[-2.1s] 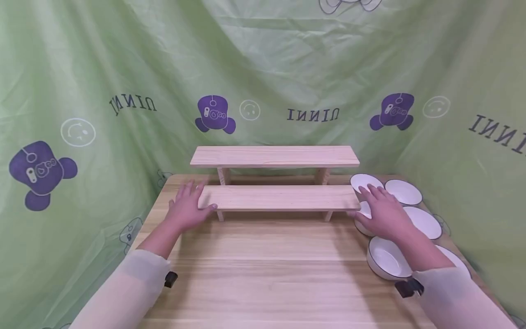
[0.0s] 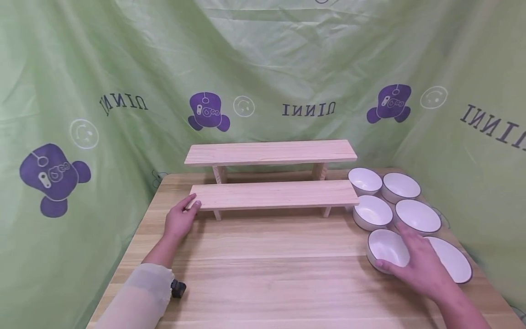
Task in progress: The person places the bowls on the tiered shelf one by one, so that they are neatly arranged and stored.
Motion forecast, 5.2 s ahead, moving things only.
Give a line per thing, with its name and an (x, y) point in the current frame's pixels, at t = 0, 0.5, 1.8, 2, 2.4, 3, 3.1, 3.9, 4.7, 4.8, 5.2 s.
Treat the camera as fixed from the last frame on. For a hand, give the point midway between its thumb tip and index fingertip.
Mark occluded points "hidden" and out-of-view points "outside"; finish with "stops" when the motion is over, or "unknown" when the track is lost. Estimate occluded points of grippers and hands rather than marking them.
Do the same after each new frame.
white bowl with dark rim: (388, 251) (387, 251) (385, 247) (383, 244) (380, 238) (366, 222) (362, 219) (339, 200) (317, 188) (314, 185) (302, 180)
right hand: (389, 241) (389, 249) (382, 248) (380, 247) (382, 238) (366, 222) (363, 220) (339, 202) (317, 187) (314, 184) (302, 181)

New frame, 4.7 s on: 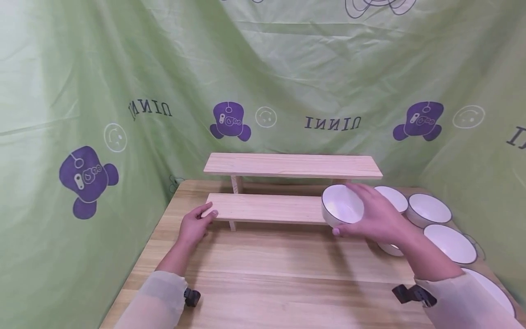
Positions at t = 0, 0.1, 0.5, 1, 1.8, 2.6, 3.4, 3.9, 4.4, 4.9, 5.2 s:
white bowl with dark rim: (342, 207) (339, 203) (326, 197) (314, 189) (289, 174) (271, 163) (260, 158) (256, 154) stops
right hand: (342, 206) (338, 203) (325, 198) (314, 189) (288, 174) (271, 164) (260, 158) (256, 155) (251, 153) (250, 150) (253, 148)

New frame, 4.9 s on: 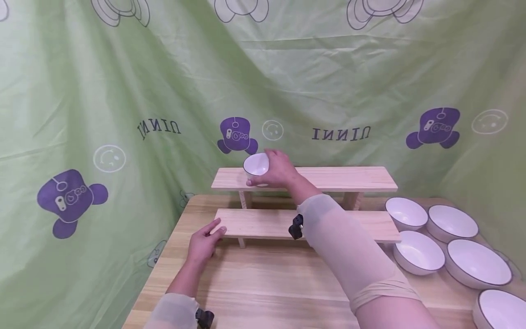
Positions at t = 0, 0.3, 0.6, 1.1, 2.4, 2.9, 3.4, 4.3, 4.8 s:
right hand: (256, 164) (260, 163) (268, 164) (282, 169) (315, 180) (325, 183) (334, 188) (353, 202) (367, 211)

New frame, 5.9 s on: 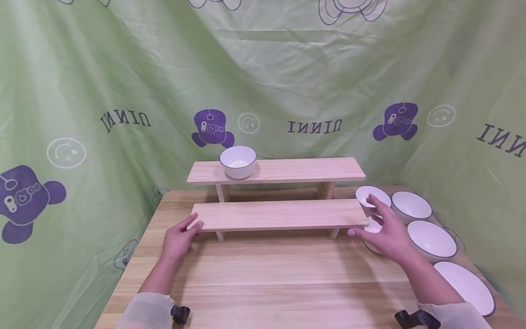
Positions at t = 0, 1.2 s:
right hand: (361, 214) (403, 238)

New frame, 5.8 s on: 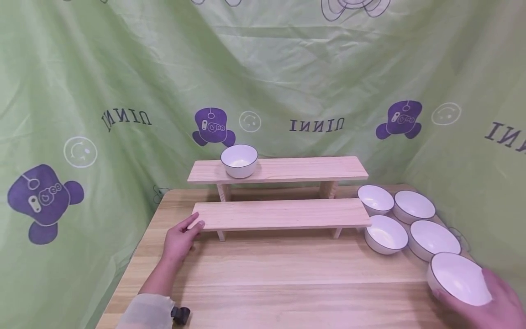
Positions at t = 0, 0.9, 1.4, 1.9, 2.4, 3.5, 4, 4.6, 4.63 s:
white bowl with dark rim: hidden (435, 253) (415, 233) (395, 219) (380, 207) (354, 189) (343, 183) (329, 176) (328, 176)

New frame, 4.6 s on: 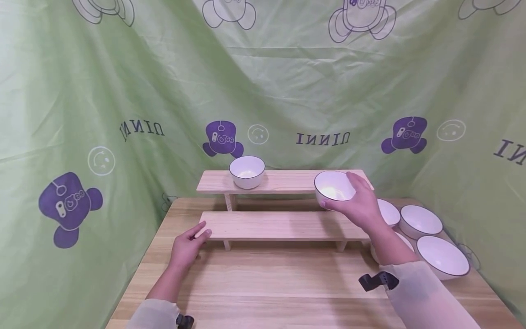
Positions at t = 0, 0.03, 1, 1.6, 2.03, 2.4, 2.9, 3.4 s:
white bowl with dark rim: (334, 189) (333, 189) (310, 177) (296, 171) (292, 171) stops
right hand: (338, 187) (337, 186) (311, 174) (296, 169) (292, 167) (290, 165) (294, 165) (302, 168)

